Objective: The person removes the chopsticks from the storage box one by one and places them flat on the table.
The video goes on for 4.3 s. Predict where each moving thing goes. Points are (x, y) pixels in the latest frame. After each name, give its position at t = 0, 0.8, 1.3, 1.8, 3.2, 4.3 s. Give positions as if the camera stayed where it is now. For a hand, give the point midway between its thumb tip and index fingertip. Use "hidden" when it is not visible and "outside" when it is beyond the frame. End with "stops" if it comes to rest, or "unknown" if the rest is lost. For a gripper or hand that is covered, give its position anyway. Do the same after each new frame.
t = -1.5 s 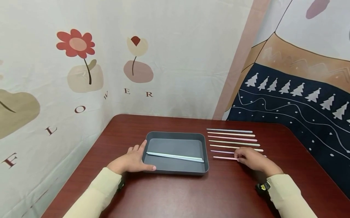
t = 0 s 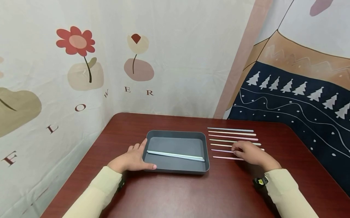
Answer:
right hand: (228, 152) (195, 141) (182, 142) (170, 141) (166, 151) (166, 150)

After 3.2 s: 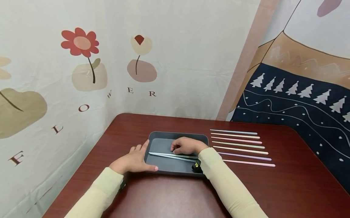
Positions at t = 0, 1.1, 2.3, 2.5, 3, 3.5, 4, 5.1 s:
pale green chopstick: (177, 155) (178, 151) (192, 142) (202, 143) (222, 148) (240, 159) (247, 167) (248, 170)
right hand: (168, 153) (168, 152) (186, 143) (195, 145) (214, 150) (232, 159) (236, 166) (237, 170)

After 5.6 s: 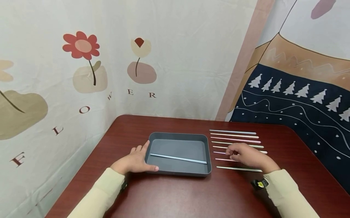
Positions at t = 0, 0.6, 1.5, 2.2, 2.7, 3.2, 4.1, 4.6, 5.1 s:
light blue chopstick: (178, 159) (178, 159) (178, 158) (178, 158) (178, 155) (178, 148) (203, 146) (230, 153) (247, 165)
right hand: (224, 157) (191, 148) (170, 156) (170, 159) (170, 156) (172, 149) (199, 148) (226, 154) (242, 166)

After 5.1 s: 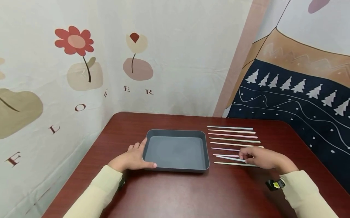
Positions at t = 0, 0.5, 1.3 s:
light blue chopstick: (244, 160) (247, 171) (248, 173)
right hand: (239, 161) (240, 171) (240, 175)

